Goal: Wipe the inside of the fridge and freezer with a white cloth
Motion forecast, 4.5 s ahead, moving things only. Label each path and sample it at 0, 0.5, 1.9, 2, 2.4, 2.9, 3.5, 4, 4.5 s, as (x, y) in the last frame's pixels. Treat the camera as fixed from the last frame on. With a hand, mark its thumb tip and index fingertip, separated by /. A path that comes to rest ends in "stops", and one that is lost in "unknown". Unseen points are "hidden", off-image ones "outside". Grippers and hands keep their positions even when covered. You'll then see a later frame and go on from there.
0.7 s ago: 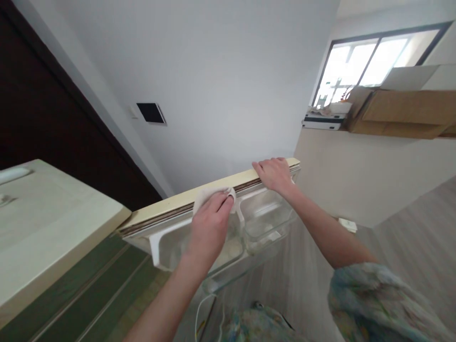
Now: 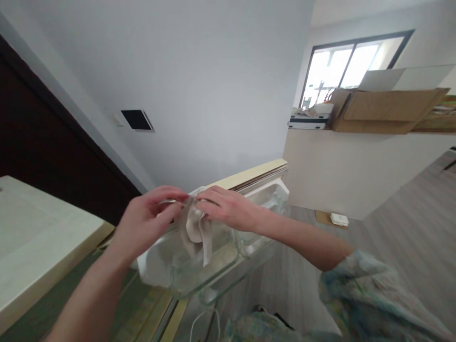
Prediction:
white cloth: (197, 227) (215, 218) hidden hidden (267, 189) (223, 209) (251, 208) (246, 218) (255, 221)
left hand: (184, 201)/(190, 199) (190, 195)/(186, 208) (194, 200)/(184, 209) (194, 201)/(184, 208) (196, 200)/(185, 210) stops
right hand: (203, 213)/(198, 210) (226, 209)/(223, 208) unknown

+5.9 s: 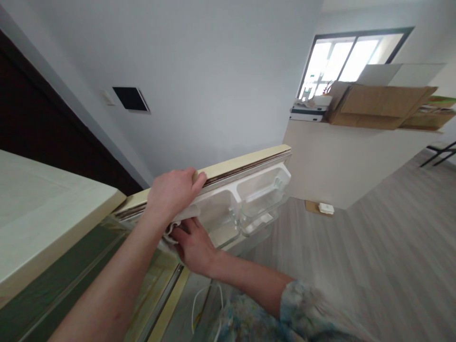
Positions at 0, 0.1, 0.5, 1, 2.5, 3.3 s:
white cloth: (170, 237) (172, 236) (187, 239) (214, 216) (215, 233) (193, 220)
right hand: (174, 241)/(169, 236) (179, 242)/(171, 234) (188, 252)/(187, 235) (217, 230)/(213, 226) (215, 240)/(220, 233) (207, 225)/(201, 204)

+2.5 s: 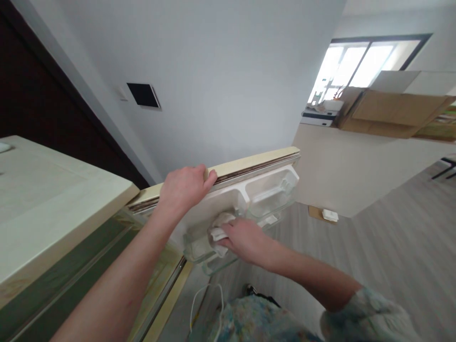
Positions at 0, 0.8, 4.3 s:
white cloth: (220, 232) (199, 217) hidden
right hand: (221, 238)/(225, 232) (213, 223)/(208, 202) unknown

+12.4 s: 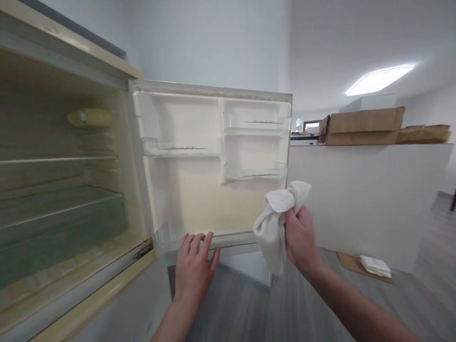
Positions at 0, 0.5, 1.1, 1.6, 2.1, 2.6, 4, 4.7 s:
white cloth: (276, 220) (195, 168) (188, 203) (188, 212) (208, 215) (233, 199) hidden (229, 237)
right hand: (276, 203)/(273, 203) (184, 170)/(179, 164) (185, 206)/(185, 209) (189, 213)/(189, 215) (209, 220)/(209, 223) (237, 198)/(234, 198) unknown

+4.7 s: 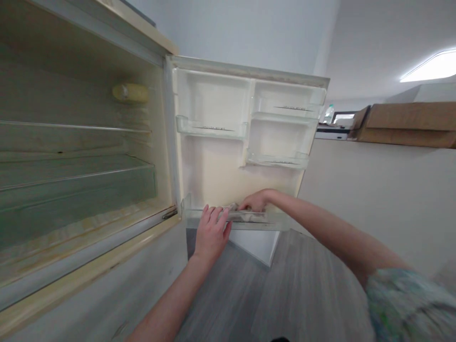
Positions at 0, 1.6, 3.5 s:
white cloth: (244, 215) (261, 210) outside
right hand: (257, 217)/(242, 221) (278, 210)/(274, 212) outside

